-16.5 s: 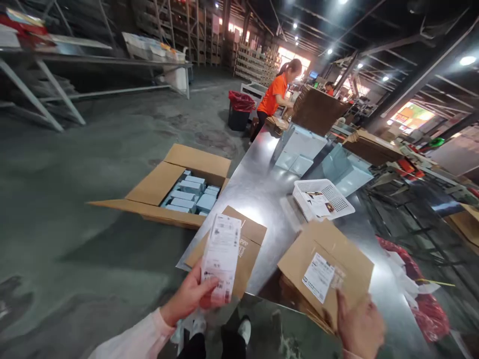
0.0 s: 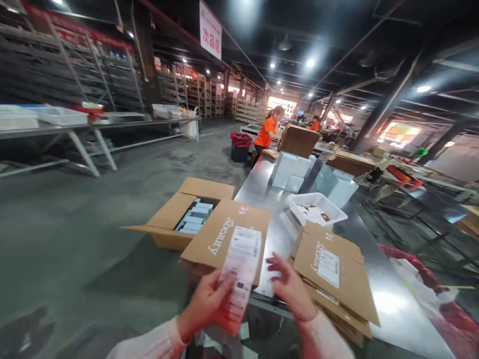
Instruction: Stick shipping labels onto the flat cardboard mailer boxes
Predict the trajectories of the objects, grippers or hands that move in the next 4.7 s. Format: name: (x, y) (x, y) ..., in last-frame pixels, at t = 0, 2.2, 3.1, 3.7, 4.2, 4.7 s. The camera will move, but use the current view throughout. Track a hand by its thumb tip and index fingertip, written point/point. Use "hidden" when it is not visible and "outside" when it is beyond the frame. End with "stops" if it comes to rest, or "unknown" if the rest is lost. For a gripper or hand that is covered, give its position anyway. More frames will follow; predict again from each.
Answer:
strip of shipping labels: (239, 274) (243, 266) (218, 279) (193, 284) (211, 297) (234, 313)
flat cardboard mailer with logo: hidden (225, 238) (225, 238) (235, 235) (276, 235) (329, 265)
left hand: (236, 278)/(239, 278) (239, 270)/(242, 267) (219, 297)/(225, 289) (204, 236)/(208, 240) unknown

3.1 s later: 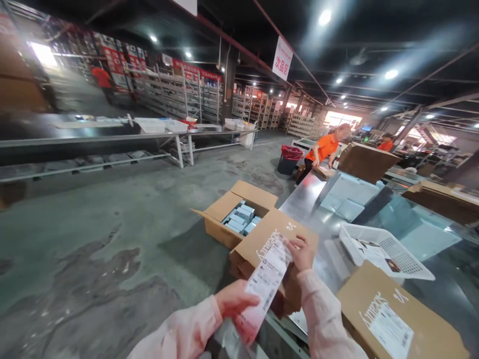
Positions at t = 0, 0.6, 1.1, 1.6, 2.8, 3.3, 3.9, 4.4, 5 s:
strip of shipping labels: (260, 289) (241, 284) (257, 305) (279, 336) (245, 299) (254, 258) (294, 295) (271, 305) (248, 302)
flat cardboard mailer with logo: (275, 249) (285, 251) (329, 268) (412, 343) (412, 343) (412, 343) hidden hidden hidden
flat cardboard mailer with logo: hidden hidden (275, 251) (275, 251) (275, 251) (284, 261) (423, 356) (396, 327) (396, 327)
left hand: (263, 309)/(266, 303) (256, 242)/(257, 246) unknown
right hand: (285, 243)/(288, 244) (277, 288)/(274, 273) (377, 316)/(383, 307) (285, 322)/(286, 298) (266, 256)/(270, 239) (298, 279)/(304, 276) (344, 339)/(346, 314) (276, 283)/(274, 283) (271, 245)/(280, 233)

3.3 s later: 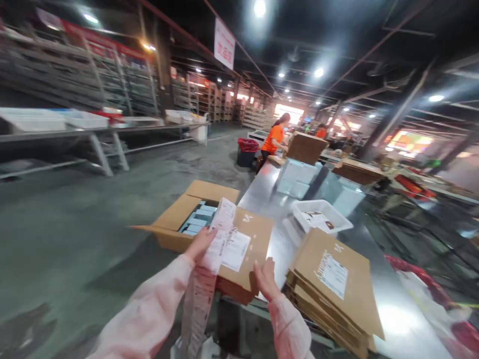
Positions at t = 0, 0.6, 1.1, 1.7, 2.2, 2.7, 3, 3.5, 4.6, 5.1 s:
strip of shipping labels: (212, 254) (248, 276) (227, 294) (206, 300) (210, 261) (237, 255) (239, 294) (223, 285) hidden hidden
flat cardboard mailer with logo: (243, 247) (339, 283) (323, 270) (323, 270) (323, 270) hidden hidden hidden hidden hidden
flat cardboard mailer with logo: hidden (230, 241) (230, 241) (230, 241) (257, 251) (294, 265) (324, 276) stops
flat cardboard mailer with logo: hidden hidden hidden hidden hidden (229, 240) (229, 240) (229, 240) (229, 240) (243, 247)
left hand: (224, 229)/(222, 232) (241, 280)/(245, 270) (229, 274)/(222, 286) (190, 331)/(203, 329) (219, 225)/(217, 226) (238, 253)/(242, 252) (242, 288)/(244, 285) (225, 265)/(221, 275) unknown
right hand: (257, 259)/(264, 255) (292, 294)/(295, 274) (230, 272)/(230, 272) (230, 236)/(239, 222) unknown

